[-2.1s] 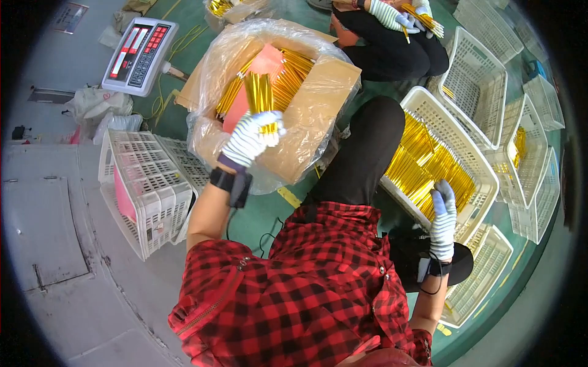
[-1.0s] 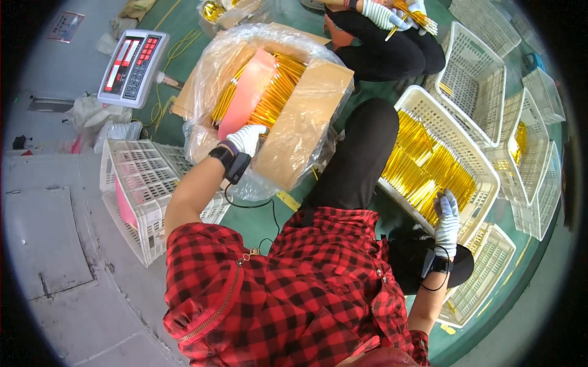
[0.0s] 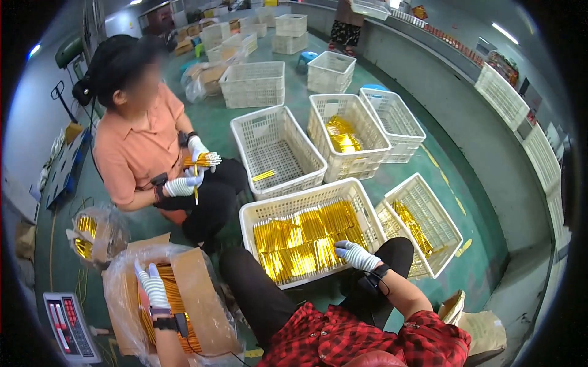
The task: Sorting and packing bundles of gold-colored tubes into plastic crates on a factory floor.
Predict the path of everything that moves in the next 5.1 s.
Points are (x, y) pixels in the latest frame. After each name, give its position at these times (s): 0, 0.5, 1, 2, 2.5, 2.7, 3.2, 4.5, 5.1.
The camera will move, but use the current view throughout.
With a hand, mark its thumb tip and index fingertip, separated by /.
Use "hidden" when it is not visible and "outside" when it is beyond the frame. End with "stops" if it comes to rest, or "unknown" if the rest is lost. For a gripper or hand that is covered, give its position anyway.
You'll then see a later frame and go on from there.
bundle of gold tubes: hidden hidden hidden (328, 94) (314, 90) (330, 89) (328, 95) (339, 131) (335, 116)
left hand: (151, 265)/(140, 259) (253, 203)/(244, 182) (278, 116)/(279, 108) (306, 113)/(280, 109) (298, 102)/(278, 98) (314, 101)/(307, 95) (322, 98)/(326, 96) (343, 129)/(343, 100) (327, 106)/(333, 85)
right hand: (335, 251)/(335, 245) (321, 224)/(319, 217) (357, 132)/(358, 116) (341, 97)/(365, 76) (315, 91)/(333, 68) (327, 91)/(346, 76) (331, 101)/(331, 101) (345, 124)/(333, 100) (355, 99)/(337, 85)

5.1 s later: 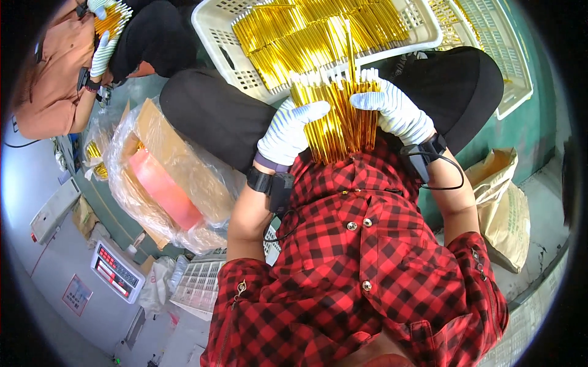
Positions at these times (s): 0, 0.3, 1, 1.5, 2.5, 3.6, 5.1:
bundle of gold tubes: (335, 116) (337, 112) (334, 115) (342, 118) (342, 126) (399, 115) (355, 109)
bundle of gold tubes: hidden hidden hidden hidden hidden (338, 132) (324, 118)
left hand: (327, 106)/(334, 84) (321, 101)/(331, 90) (320, 111)/(330, 98) (330, 102)/(335, 80) (340, 114)/(336, 91) (350, 130)/(353, 117) (334, 117)/(330, 91)
right hand: (355, 99)/(337, 85) (352, 94)/(337, 82) (349, 95)/(333, 82) (350, 101)/(336, 86) (346, 112)/(337, 97) (384, 112)/(382, 96) (343, 111)/(347, 64)

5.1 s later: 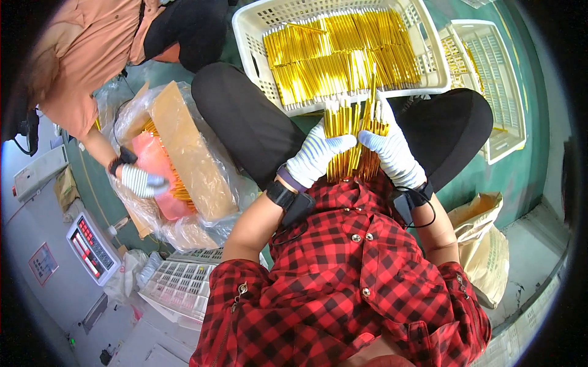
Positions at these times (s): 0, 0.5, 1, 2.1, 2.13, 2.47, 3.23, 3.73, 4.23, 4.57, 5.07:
bundle of gold tubes: (372, 136) (380, 133) (371, 148) (373, 132) (372, 132) (352, 138) (289, 174) (249, 159) (234, 181) (254, 203) (254, 193)
bundle of gold tubes: (341, 138) (322, 139) (140, 204) (149, 149) (149, 150) (148, 159) hidden hidden hidden hidden hidden
left hand: (352, 138)/(351, 114) (333, 140)/(331, 121) (139, 195)/(137, 190) (151, 153)/(140, 151) (151, 151)/(140, 150) (140, 153)/(133, 154) (292, 187)/(238, 154) (268, 164)/(214, 141) (257, 186)/(214, 158) (233, 187)/(217, 169) (266, 190)/(260, 168)
right hand: (362, 134)/(373, 93) (369, 134)/(368, 111) (361, 159)/(357, 136) (363, 144)/(363, 131) (363, 145)/(363, 132) (347, 152)/(344, 136) (281, 160)/(273, 150) (241, 153)/(236, 146) (239, 186)/(221, 180) (279, 224)/(272, 212) (260, 214)/(247, 200)

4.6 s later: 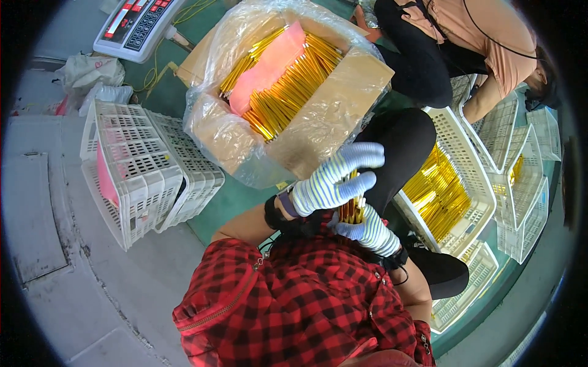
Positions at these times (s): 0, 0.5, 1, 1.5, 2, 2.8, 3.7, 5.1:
bundle of gold tubes: (351, 202) (340, 190) (304, 122) (291, 75) hidden hidden hidden hidden
left hand: (370, 184)/(380, 164) (355, 201)/(360, 184) (314, 107)/(317, 85) (305, 79)/(310, 75) (302, 74)/(307, 53) (435, 147)/(437, 147) (424, 141)/(418, 145) (460, 191)/(447, 186)
right hand: (337, 228)/(334, 215) (329, 206)/(327, 186) (344, 212)/(339, 188) (391, 217)/(385, 202) (388, 213)/(382, 200) (403, 231)/(401, 219) (445, 208)/(453, 211) (452, 191)/(456, 193)

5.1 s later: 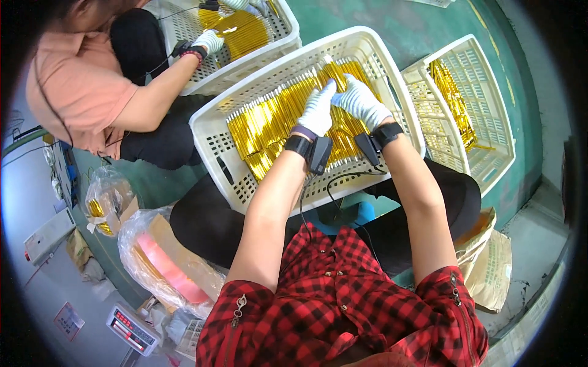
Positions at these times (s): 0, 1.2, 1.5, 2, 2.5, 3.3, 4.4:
bundle of gold tubes: (336, 84) (311, 248) (313, 242) (313, 230) (309, 236) (322, 235) (335, 236)
left hand: (330, 83)/(326, 87) (293, 257)/(311, 233) (294, 245)/(312, 227) (316, 237)/(317, 212) (299, 229)/(308, 214) (309, 239)/(311, 218) (319, 243)/(321, 227)
right hand: (326, 95)/(336, 80) (328, 253)/(313, 235) (334, 251)/(316, 233) (321, 243)/(307, 223) (328, 240)/(315, 216) (318, 231)/(307, 222) (319, 258)/(315, 241)

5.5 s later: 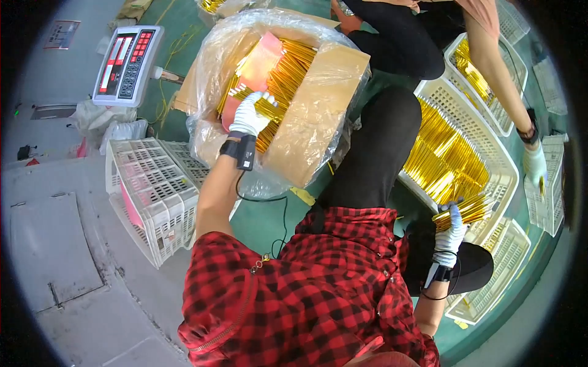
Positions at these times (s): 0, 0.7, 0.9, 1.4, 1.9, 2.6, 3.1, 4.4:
bundle of gold tubes: (462, 213) (456, 210) (454, 213) (376, 182) (296, 126) (278, 99) hidden hidden
left hand: (261, 90)/(264, 90) (261, 119)/(264, 112) (309, 145)/(312, 127) (393, 202)/(398, 177) (313, 127)/(318, 101) (288, 102)/(297, 88) (279, 68)/(275, 55) (254, 98)/(255, 92)
right hand: (455, 208)/(459, 199) (450, 205)/(453, 196) (444, 210)/(448, 198) (357, 204)/(353, 182) (365, 215)/(367, 189) (404, 209)/(406, 192) (409, 208)/(410, 192) (413, 212)/(414, 199)

